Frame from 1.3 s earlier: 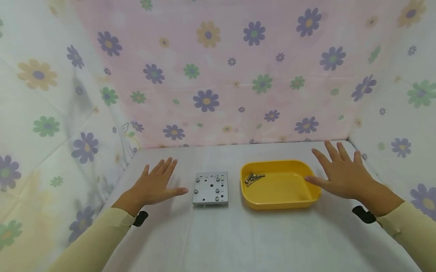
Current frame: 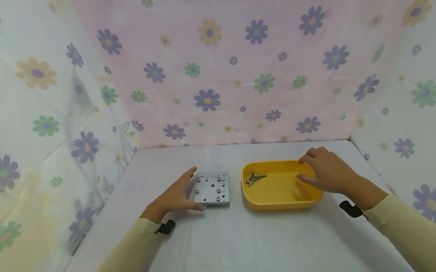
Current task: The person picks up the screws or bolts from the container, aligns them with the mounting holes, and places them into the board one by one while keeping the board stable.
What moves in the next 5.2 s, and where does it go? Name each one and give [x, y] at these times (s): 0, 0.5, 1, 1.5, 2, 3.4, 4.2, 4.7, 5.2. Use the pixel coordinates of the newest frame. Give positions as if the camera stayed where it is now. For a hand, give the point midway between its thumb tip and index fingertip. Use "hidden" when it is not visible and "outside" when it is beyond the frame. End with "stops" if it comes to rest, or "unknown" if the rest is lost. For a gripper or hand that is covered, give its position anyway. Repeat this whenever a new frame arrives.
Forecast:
right hand: [294, 171] [285, 175] [277, 175] [270, 174] [263, 174] [245, 177] [243, 184] stops

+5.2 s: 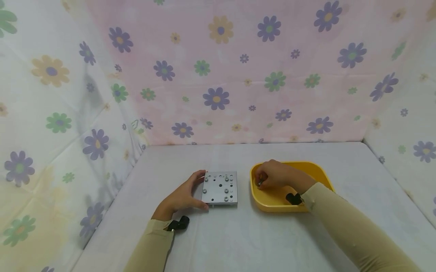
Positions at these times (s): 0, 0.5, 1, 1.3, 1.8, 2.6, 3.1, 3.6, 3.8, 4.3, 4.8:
silver screw: hidden hidden [259, 178] [259, 174] [258, 170] [250, 163] [244, 168] [235, 170] [232, 171] [226, 174] [222, 177]
right hand: [254, 186] [253, 183] [254, 177] [253, 173] [252, 168] [246, 162] [240, 166] [229, 168] [226, 170] [220, 172] [216, 175]

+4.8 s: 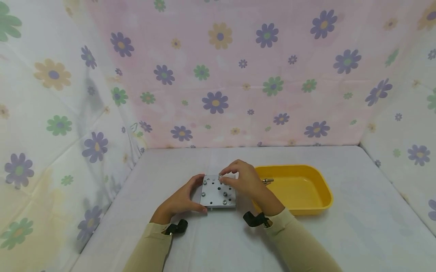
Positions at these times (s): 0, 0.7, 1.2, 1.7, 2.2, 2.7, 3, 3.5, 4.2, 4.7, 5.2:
right hand: [215, 177] [213, 181] [213, 182] [214, 184] [214, 185] [214, 187] [214, 187] [214, 188] [214, 184] [216, 181] [225, 177]

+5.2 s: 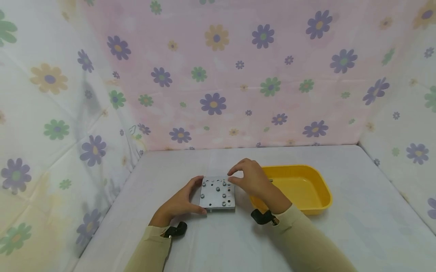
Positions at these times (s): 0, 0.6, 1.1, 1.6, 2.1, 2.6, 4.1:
right hand: [223, 178] [239, 175] [252, 173] [259, 174] [263, 173] [264, 177] [264, 186]

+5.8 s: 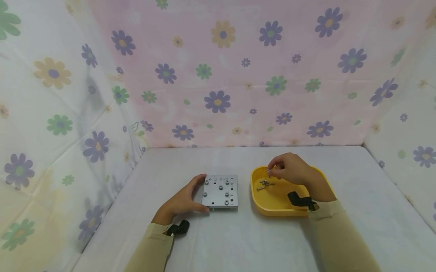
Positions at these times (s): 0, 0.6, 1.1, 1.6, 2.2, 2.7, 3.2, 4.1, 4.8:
silver screw: [269, 174] [267, 171] [262, 171] [253, 174] [245, 180] [241, 184] [236, 190] [232, 196] [232, 197]
right hand: [263, 172] [262, 170] [257, 171] [249, 175] [241, 181] [236, 184] [230, 189] [227, 194] [226, 196]

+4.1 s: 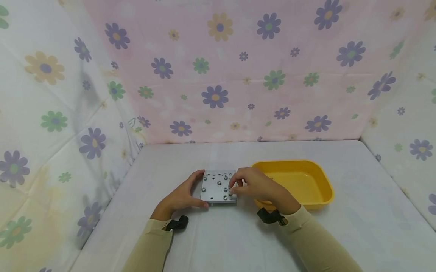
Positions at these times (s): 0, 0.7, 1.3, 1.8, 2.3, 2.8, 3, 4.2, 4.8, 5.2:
right hand: [225, 190] [225, 192] [224, 192] [227, 193] [227, 195] [227, 195] [227, 195] [233, 183] [245, 176] [252, 174]

